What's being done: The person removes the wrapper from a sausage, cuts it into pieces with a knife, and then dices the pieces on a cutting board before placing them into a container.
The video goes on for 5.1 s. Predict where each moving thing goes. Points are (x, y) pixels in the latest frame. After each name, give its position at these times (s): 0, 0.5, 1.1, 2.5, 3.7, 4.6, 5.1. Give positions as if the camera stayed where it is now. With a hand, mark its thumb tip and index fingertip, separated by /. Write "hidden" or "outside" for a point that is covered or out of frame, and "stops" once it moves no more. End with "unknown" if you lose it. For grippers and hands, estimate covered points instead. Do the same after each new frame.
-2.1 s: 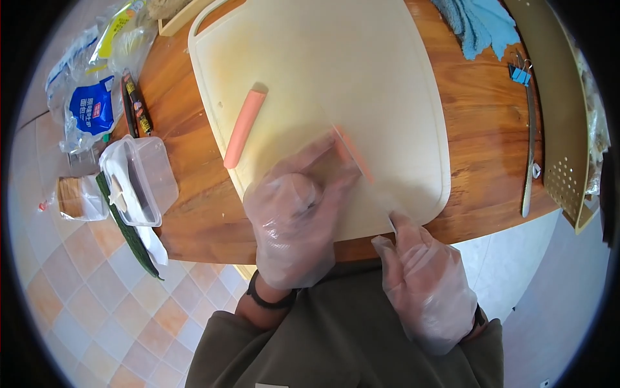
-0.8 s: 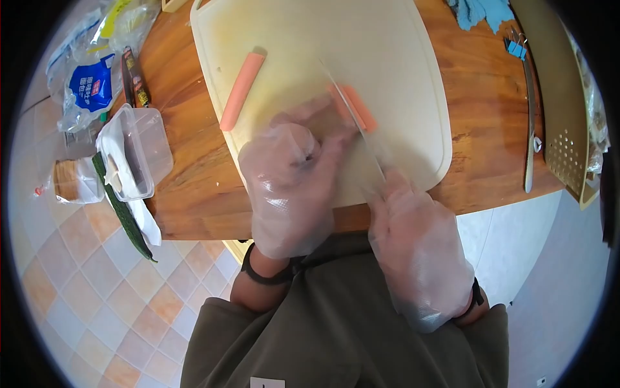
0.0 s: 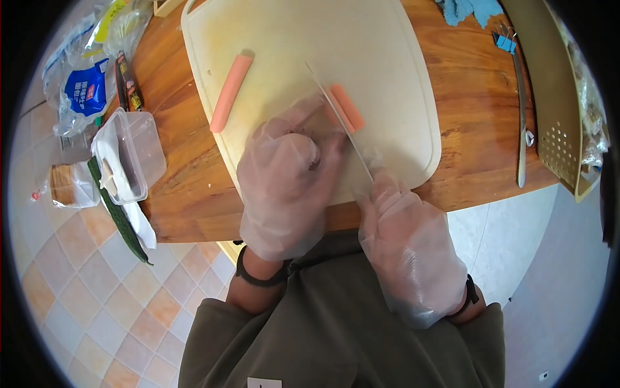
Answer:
kitchen knife: (360, 158) (364, 160) (368, 164) (358, 157) (383, 155) (411, 195) (406, 192)
flat pink sausage slice: hidden hidden hidden (337, 118) (356, 123) (373, 183) (367, 177)
left hand: (328, 137)/(306, 165) (338, 143)/(304, 162) (330, 132)/(312, 158) (306, 138)/(310, 101) (321, 131)/(347, 96) (369, 215)/(378, 184) (336, 205)/(367, 190)
right hand: (369, 208)/(371, 179) (368, 199)/(370, 176) (364, 208)/(377, 208) (376, 205)/(382, 165) (440, 200)/(419, 158) (470, 212)/(447, 176) (463, 217)/(441, 183)

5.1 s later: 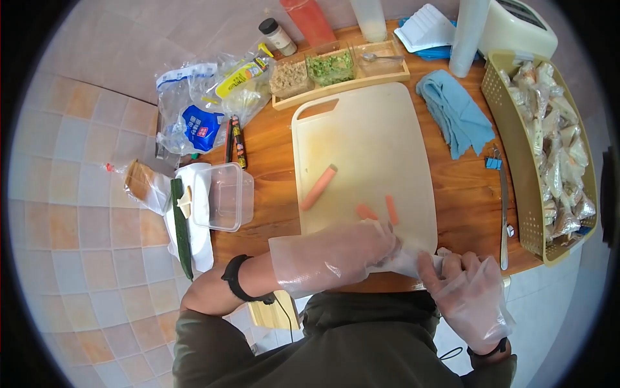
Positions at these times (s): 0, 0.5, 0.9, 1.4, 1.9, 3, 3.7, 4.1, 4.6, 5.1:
kitchen knife: (407, 262) (407, 264) (404, 265) (418, 261) (446, 240) (393, 250) (381, 255) (375, 255) (370, 260) (365, 259)
short pink sausage piece: (367, 212) (367, 212) (367, 212) (367, 212) (367, 212) (367, 212) (361, 229) stops
flat pink sausage slice: (387, 253) (384, 249) (382, 246) (372, 195) (387, 187) stops
left hand: (366, 264)/(384, 257) (383, 261)/(387, 251) (377, 253)/(376, 253) (364, 198)/(369, 196) (379, 189)/(392, 174) (341, 223)/(342, 201) (351, 233)/(337, 222) stops
right hand: (443, 281)/(427, 257) (441, 276)/(428, 257) (442, 281)/(421, 258) (459, 278)/(438, 257) (451, 271)/(459, 243) (397, 280)/(405, 255) (386, 287)/(394, 255) (385, 289)/(390, 258) (377, 296)/(386, 274) (375, 288)/(386, 274)

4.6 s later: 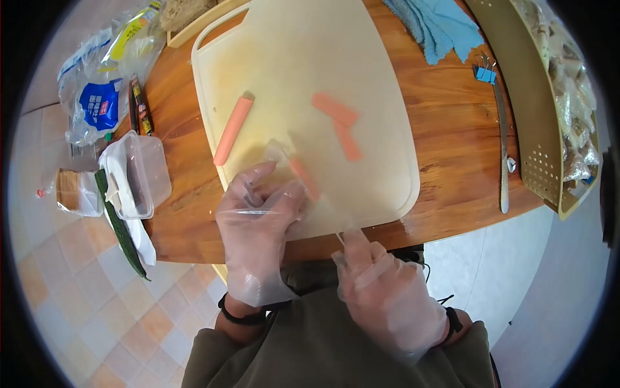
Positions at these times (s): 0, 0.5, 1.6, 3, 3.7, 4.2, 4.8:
kitchen knife: (327, 217) (319, 216) (322, 205) (327, 197) (330, 201) (336, 202) (367, 185)
short pink sausage piece: (304, 179) (304, 180) (298, 178) (298, 178) (298, 177) (303, 197) (286, 208)
flat pink sausage slice: hidden hidden hidden hidden hidden (296, 165) (283, 135)
left hand: (296, 186)/(270, 169) (294, 188)/(272, 170) (297, 184)/(297, 170) (297, 173)/(267, 137) (283, 166)/(275, 139) (287, 174)/(278, 143) (244, 133)/(237, 95)
right hand: (346, 264)/(353, 234) (341, 254)/(353, 233) (346, 252)/(346, 209) (344, 252)/(346, 215) (344, 257)/(342, 218) (349, 255)/(343, 226) (379, 231)/(376, 202)

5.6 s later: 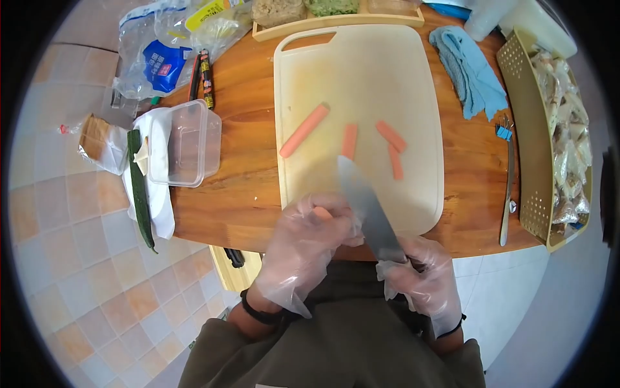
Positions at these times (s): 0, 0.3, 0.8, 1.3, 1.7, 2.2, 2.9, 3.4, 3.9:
kitchen knife: (379, 231) (412, 212) (396, 213) (372, 215) (375, 221) (385, 230) (368, 230) stops
short pink sausage piece: (323, 212) (347, 196) (357, 187) (356, 198) (360, 205) stops
left hand: (345, 225)/(345, 196) (343, 217)/(333, 157) (332, 201)/(342, 179) (339, 239)/(356, 218) (322, 226)/(326, 237) (313, 236)/(330, 230) (340, 226)/(354, 214) (336, 229)/(352, 214) (339, 232)/(353, 216)
right hand: (380, 274)/(371, 247) (406, 244)/(405, 226) (404, 254)/(407, 228) (382, 251)/(384, 223) (388, 257)/(389, 229) (399, 274)/(395, 234) (397, 277)/(388, 236) (390, 278)/(388, 237) (394, 268)/(392, 238)

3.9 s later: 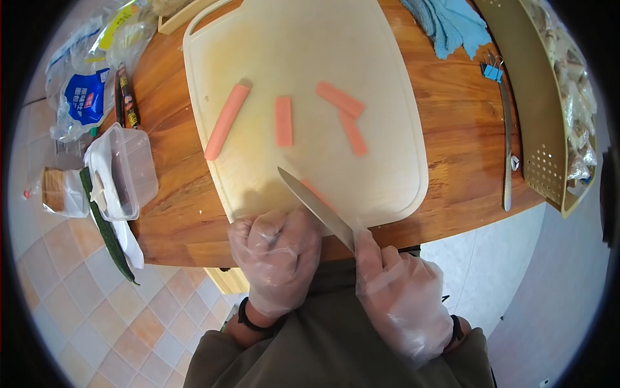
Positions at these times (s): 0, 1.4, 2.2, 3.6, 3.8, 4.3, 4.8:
kitchen knife: (336, 224) (341, 226) (359, 227) (353, 222) (351, 222) stops
left hand: (303, 230)/(311, 212) (302, 221)/(306, 205) (305, 215)/(307, 208) stops
right hand: (377, 262)/(367, 229) (373, 253)/(379, 262) (373, 254)/(375, 240) (370, 259)/(372, 240) (368, 260)/(370, 240) (365, 258)/(368, 242) (368, 255)/(370, 235)

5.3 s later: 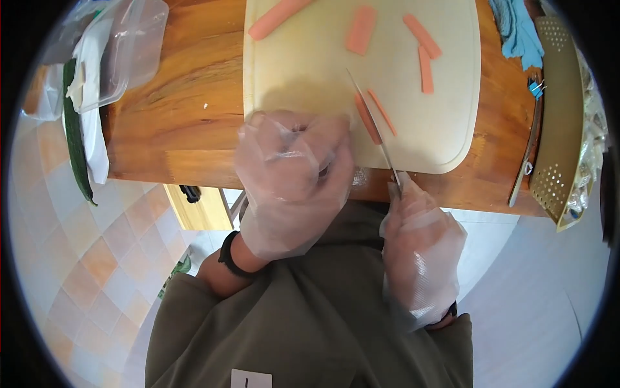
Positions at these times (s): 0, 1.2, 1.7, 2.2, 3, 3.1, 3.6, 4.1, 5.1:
kitchen knife: (387, 155) (386, 161) (414, 165) (404, 155) (372, 186) (390, 174) (423, 155) (401, 159) (397, 176)
short pink sausage piece: (367, 118) (367, 118) (370, 116) (395, 117) (395, 117) (395, 117) (395, 117) (395, 117) (385, 119)
thin pink sausage strip: (383, 113) (383, 113) (383, 113) (383, 113) (383, 113) (383, 113) (383, 113) (379, 116) (372, 119)
thin pink sausage strip: hidden hidden hidden (386, 113) (337, 125) (326, 127) (388, 117) stops
left hand: (325, 139)/(342, 129) (347, 140)/(358, 128) (351, 140)/(366, 127) (354, 135)/(360, 112) (335, 183)/(339, 67) (342, 160)/(320, 75) (359, 199)/(331, 101) (376, 174)/(304, 94) (338, 149)/(329, 74)
right hand: (396, 199)/(401, 180) (397, 205)/(402, 211) (419, 219)/(422, 206) (414, 198)/(420, 192) (388, 224)/(380, 222) (396, 221)/(381, 220) (428, 192)/(426, 188) (406, 200)/(416, 187) (409, 217)/(411, 193)

